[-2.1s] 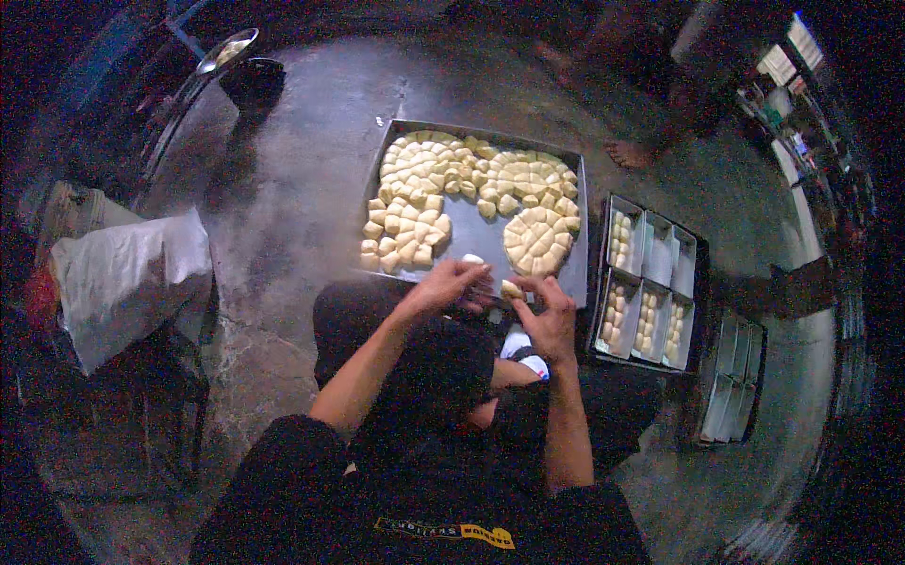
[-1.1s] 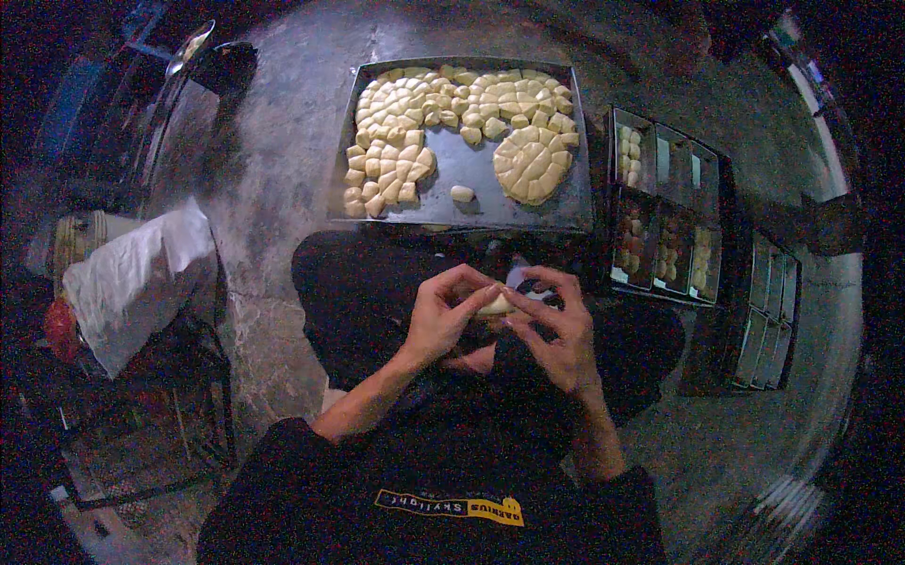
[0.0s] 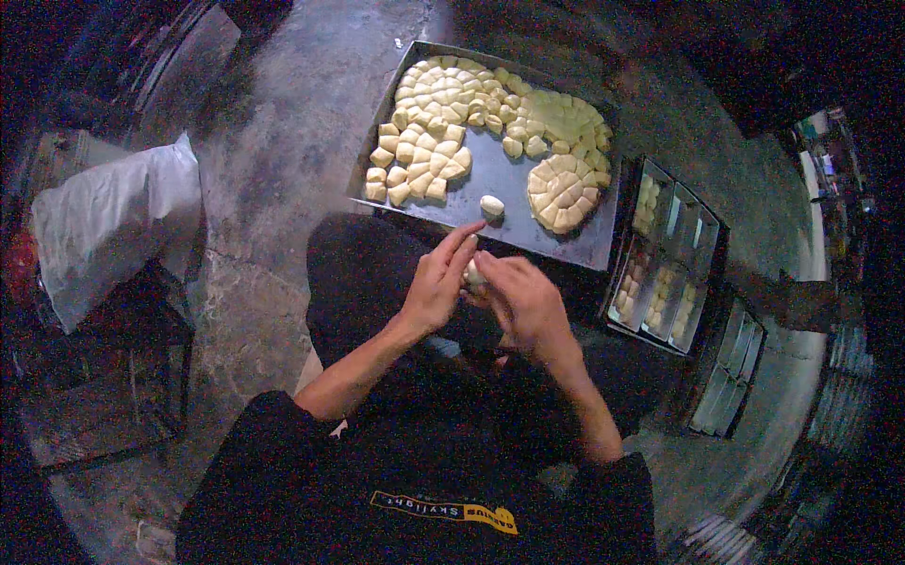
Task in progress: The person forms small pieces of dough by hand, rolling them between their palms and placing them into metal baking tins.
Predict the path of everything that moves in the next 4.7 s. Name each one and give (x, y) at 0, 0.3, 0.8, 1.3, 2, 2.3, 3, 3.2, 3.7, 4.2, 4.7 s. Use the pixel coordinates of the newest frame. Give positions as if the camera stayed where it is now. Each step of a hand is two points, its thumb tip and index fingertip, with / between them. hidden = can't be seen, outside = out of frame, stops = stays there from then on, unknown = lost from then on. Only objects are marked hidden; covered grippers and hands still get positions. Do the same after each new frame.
small dough piece: (474, 275) (501, 186) (488, 187) stops
small dough piece: hidden hidden hidden (442, 162) (541, 303) (572, 323) (532, 351) (526, 338) (512, 355) (483, 310) (505, 214)
left hand: (475, 245)/(480, 226) (457, 227)/(450, 201) (444, 273)/(460, 254) (446, 271)/(462, 255) (508, 293)/(511, 285) (531, 311)/(532, 300) (516, 340)/(522, 316) (504, 309)/(512, 307) (507, 344)/(514, 315) (470, 289)/(473, 275) (439, 257)/(435, 224)
right hand: (482, 293)/(480, 256) (500, 188)/(500, 175) (485, 210)/(489, 176) (428, 191)/(432, 172) (528, 322)/(559, 279) (555, 322)/(564, 304) (533, 341)/(535, 324) (521, 337)/(523, 307) (506, 351)/(512, 339) (475, 360)/(460, 327) (501, 217)/(507, 202)

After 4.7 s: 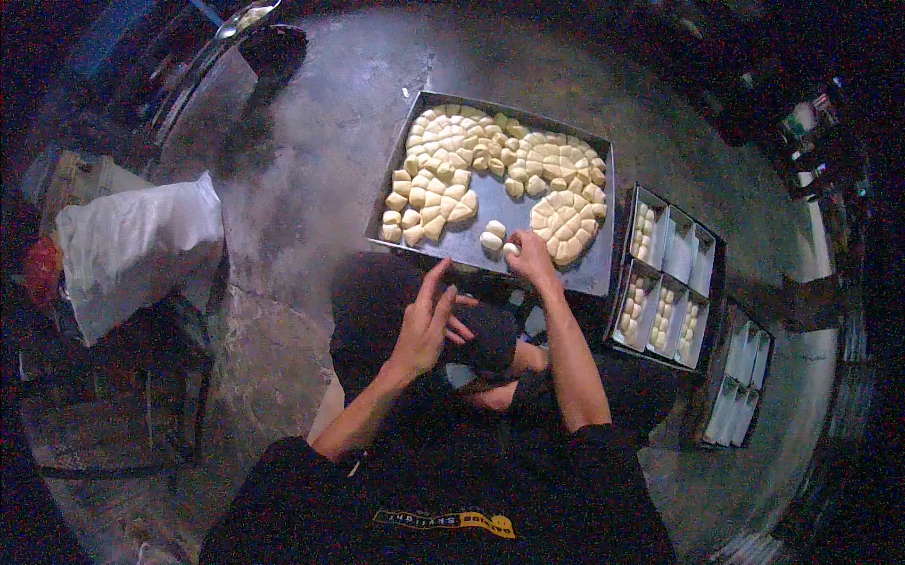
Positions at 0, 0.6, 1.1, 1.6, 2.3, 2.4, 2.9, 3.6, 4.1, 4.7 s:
small dough piece: (515, 188) (519, 182) (511, 309) (533, 362) (529, 365) (523, 368) (490, 349) (518, 227) (506, 230) (504, 236)
left hand: (452, 289)/(447, 261) (449, 296)/(456, 275) (486, 302)/(506, 322) (518, 354)/(521, 342) (508, 344)/(521, 343) (509, 350)/(519, 344) (490, 328)/(497, 325) (500, 239)/(509, 211) (492, 243)/(503, 210) (480, 246)/(488, 209)
right hand: (508, 254)/(512, 240) (514, 188)/(515, 177) (511, 321)/(518, 290) (532, 361)/(541, 356) (530, 373)/(533, 355) (524, 378)/(527, 362) (502, 375)/(495, 342) (516, 227)/(520, 215) (505, 251)/(509, 232) (522, 204)/(527, 196)

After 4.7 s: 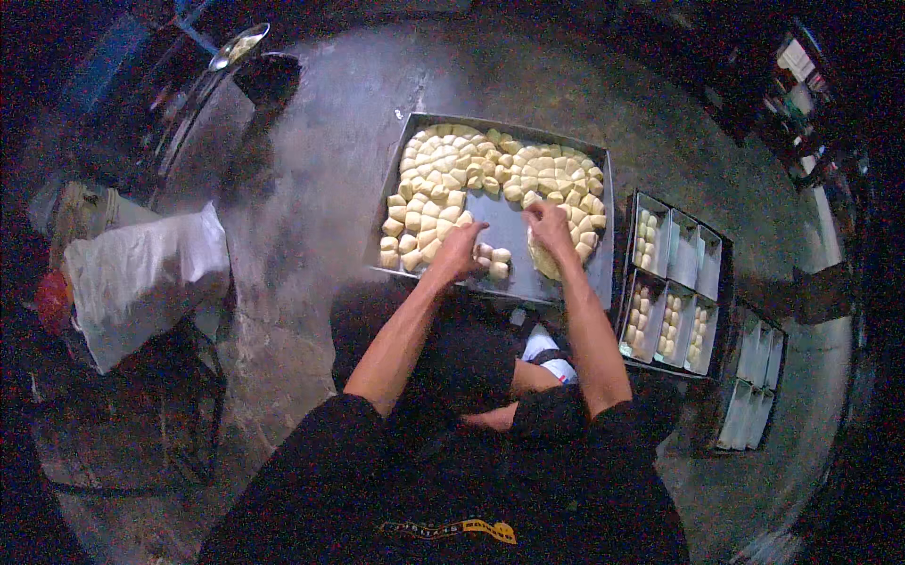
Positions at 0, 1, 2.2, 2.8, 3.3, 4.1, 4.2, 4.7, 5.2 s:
small dough piece: (532, 202) (522, 350) (514, 389) (490, 234) (499, 223) stops
small dough piece: hidden hidden hidden hidden (525, 194) (517, 290) (519, 299) (534, 314) (528, 335)
left hand: (480, 264)/(485, 227) (515, 328)/(519, 327) (527, 398)/(532, 368) (479, 238)/(481, 215) (467, 209)/(464, 202) (513, 268)/(516, 271) (517, 281)/(517, 276) (519, 304)/(517, 300) (537, 343)/(545, 312)
right hand: (520, 219)/(525, 210) (534, 368)/(535, 354) (524, 390)/(526, 379) (500, 248)/(496, 223) (517, 195)/(528, 195) (522, 305)/(525, 294) (524, 312)/(530, 301) (543, 326)/(544, 305) (531, 333)/(534, 330)

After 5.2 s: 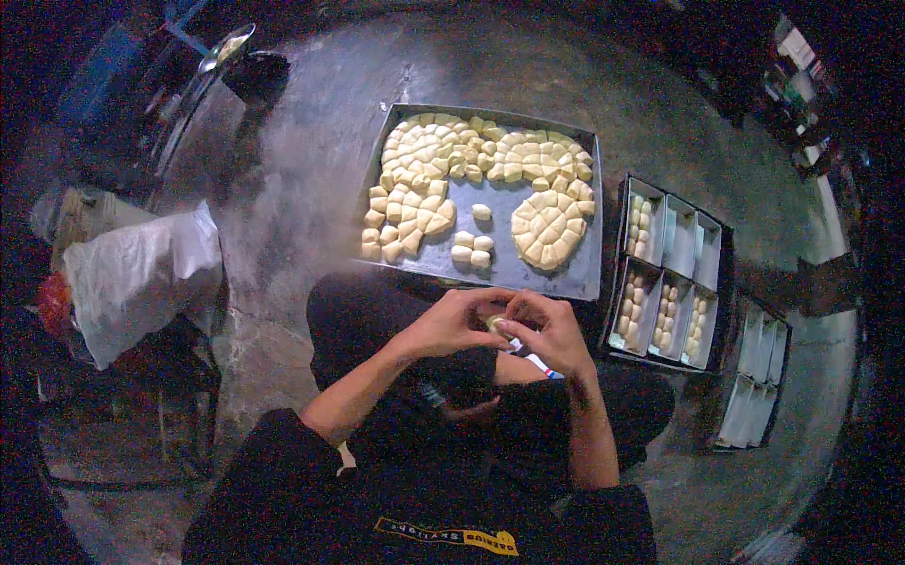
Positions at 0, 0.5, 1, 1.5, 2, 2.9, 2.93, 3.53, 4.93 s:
small dough piece: (498, 326) (453, 203) (466, 200) stops
small dough piece: hidden hidden hidden hidden hidden (501, 268) (503, 273) (515, 275) (485, 220)
left hand: (510, 335)/(520, 302) (448, 198)/(462, 195) (409, 182)/(419, 179) (411, 183)/(428, 181) (413, 185)/(431, 184) (498, 257)/(499, 248) (497, 261)/(498, 250) (504, 259)/(513, 267) (457, 210)/(456, 206)
right hand: (505, 324)/(509, 320) (469, 239)/(453, 214) (481, 222)/(476, 199) (470, 225)/(467, 197) (469, 215)/(468, 195) (503, 274)/(511, 264) (505, 273)/(514, 266) (522, 278)/(526, 265) (483, 214)/(487, 203)

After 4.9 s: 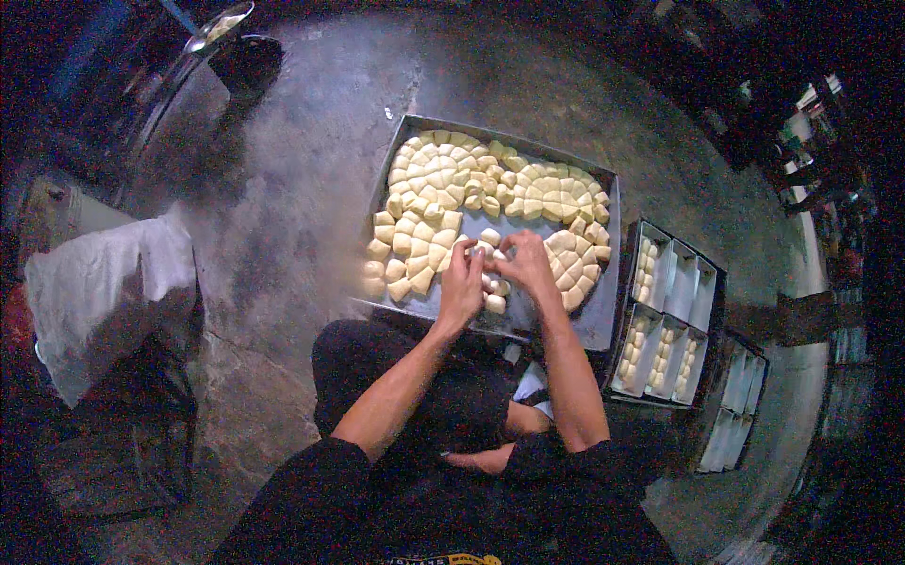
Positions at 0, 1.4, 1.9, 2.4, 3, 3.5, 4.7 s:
small dough piece: hidden (530, 321) (535, 318) (531, 340) (509, 279) hidden hidden
left hand: (481, 250)/(477, 243) (528, 308)/(527, 305) (537, 308)/(536, 314) (539, 348)/(543, 324) (483, 253)/(490, 260) (437, 235)/(445, 230) (450, 238)/(457, 233)
right hand: (501, 251)/(505, 239) (540, 330)/(546, 320) (547, 327)/(549, 312) (540, 339)/(541, 339) (509, 277)/(501, 258) (495, 259)/(489, 227) (488, 318)/(480, 277)

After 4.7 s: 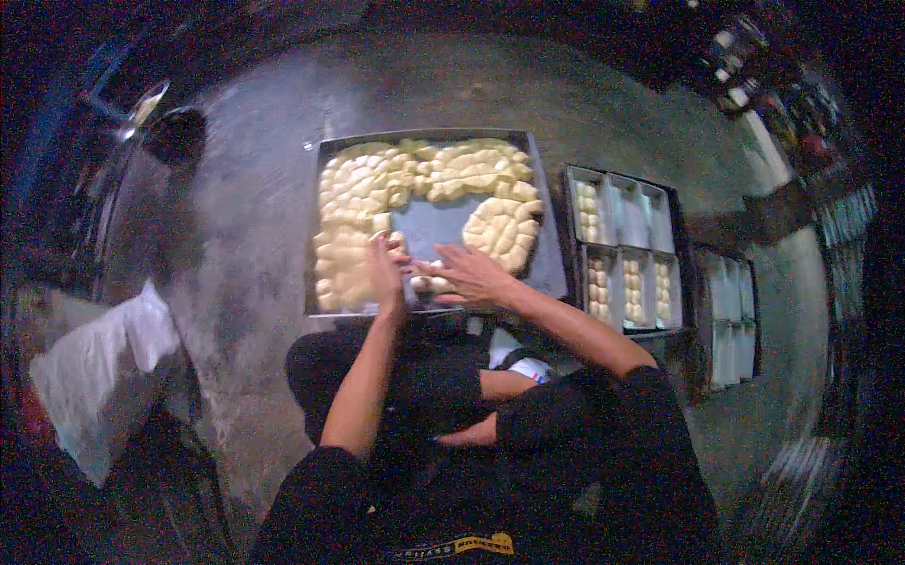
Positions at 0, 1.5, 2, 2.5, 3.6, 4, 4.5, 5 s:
small dough piece: hidden (529, 209) (535, 197) (476, 279) (478, 296) (483, 304) (449, 296) (429, 257)
left hand: (380, 239)/(388, 233) (381, 242)/(386, 235) (400, 239)/(413, 239) (459, 275)/(476, 276) (473, 282)/(481, 278) (484, 300)/(490, 288) (444, 282)/(445, 274) (332, 283)/(328, 257)
right hand: (441, 302)/(420, 266) (577, 181)/(579, 168) (537, 205)/(533, 193) (486, 290)/(485, 270) (492, 299)/(487, 278) (491, 309)/(494, 302) (464, 333)/(445, 312) (430, 259)/(428, 242)

